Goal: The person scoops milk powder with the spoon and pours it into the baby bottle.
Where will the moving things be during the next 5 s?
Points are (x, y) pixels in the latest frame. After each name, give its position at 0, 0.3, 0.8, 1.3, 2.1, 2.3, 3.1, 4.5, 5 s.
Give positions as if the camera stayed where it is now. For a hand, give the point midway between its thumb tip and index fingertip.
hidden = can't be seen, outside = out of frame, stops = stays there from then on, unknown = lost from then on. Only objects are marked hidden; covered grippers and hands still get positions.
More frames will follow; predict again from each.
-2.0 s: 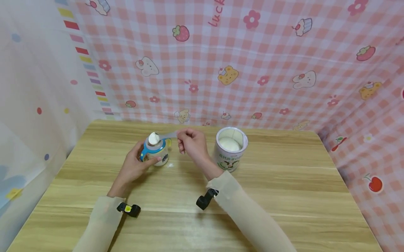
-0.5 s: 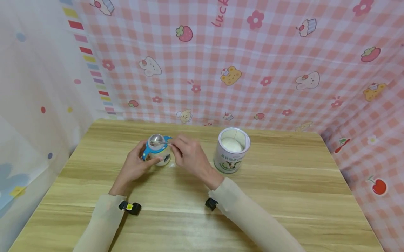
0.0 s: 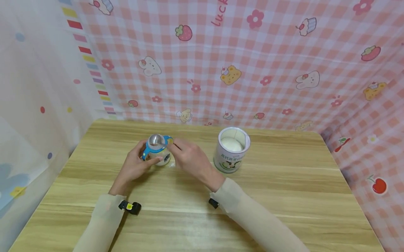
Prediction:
metal measuring spoon: (163, 144) (163, 145) (164, 145) (166, 141) (176, 136) (182, 134) (207, 126) (241, 137) (241, 138)
left hand: (160, 147) (160, 147) (160, 147) (160, 148) (160, 148) (160, 147) (154, 132) (201, 139) (216, 144)
right hand: (172, 146) (172, 148) (173, 147) (175, 145) (187, 137) (192, 135) (217, 127) (248, 135) (245, 136)

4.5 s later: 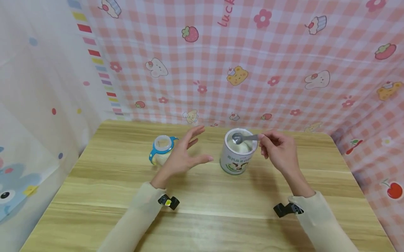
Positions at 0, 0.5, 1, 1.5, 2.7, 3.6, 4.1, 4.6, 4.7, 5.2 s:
metal measuring spoon: (248, 138) (247, 139) (246, 139) (242, 147) (242, 144) (246, 140) (246, 136) (241, 131) (239, 131) (224, 129)
left hand: (207, 141) (222, 145) (231, 146) stops
right hand: (255, 136) (252, 137) (249, 139) (243, 145) (248, 139) (255, 136) (256, 134) (252, 130) (250, 129) (236, 128)

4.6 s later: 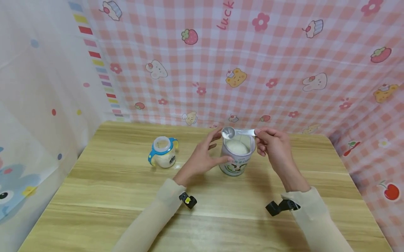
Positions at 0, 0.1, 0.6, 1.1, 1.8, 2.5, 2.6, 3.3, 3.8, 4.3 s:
metal measuring spoon: (240, 132) (237, 132) (223, 130) (206, 129) (183, 133) (171, 139) (171, 139) (170, 144) (170, 146) (171, 143)
left hand: (225, 141) (223, 139) (200, 129) (176, 127) (163, 140) (166, 146) stops
right hand: (250, 131) (249, 131) (235, 129) (219, 129) (193, 132) (179, 137) (178, 138) (177, 146) (180, 148) (182, 145)

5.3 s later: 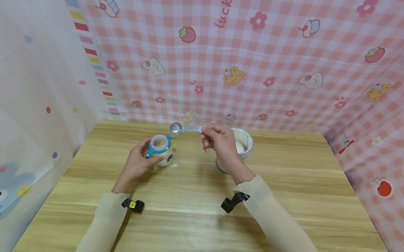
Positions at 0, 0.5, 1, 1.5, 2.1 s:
metal measuring spoon: (188, 130) (212, 126) (233, 130) (241, 136) (239, 143)
right hand: (201, 130) (223, 126) (242, 128) (250, 133) (241, 139)

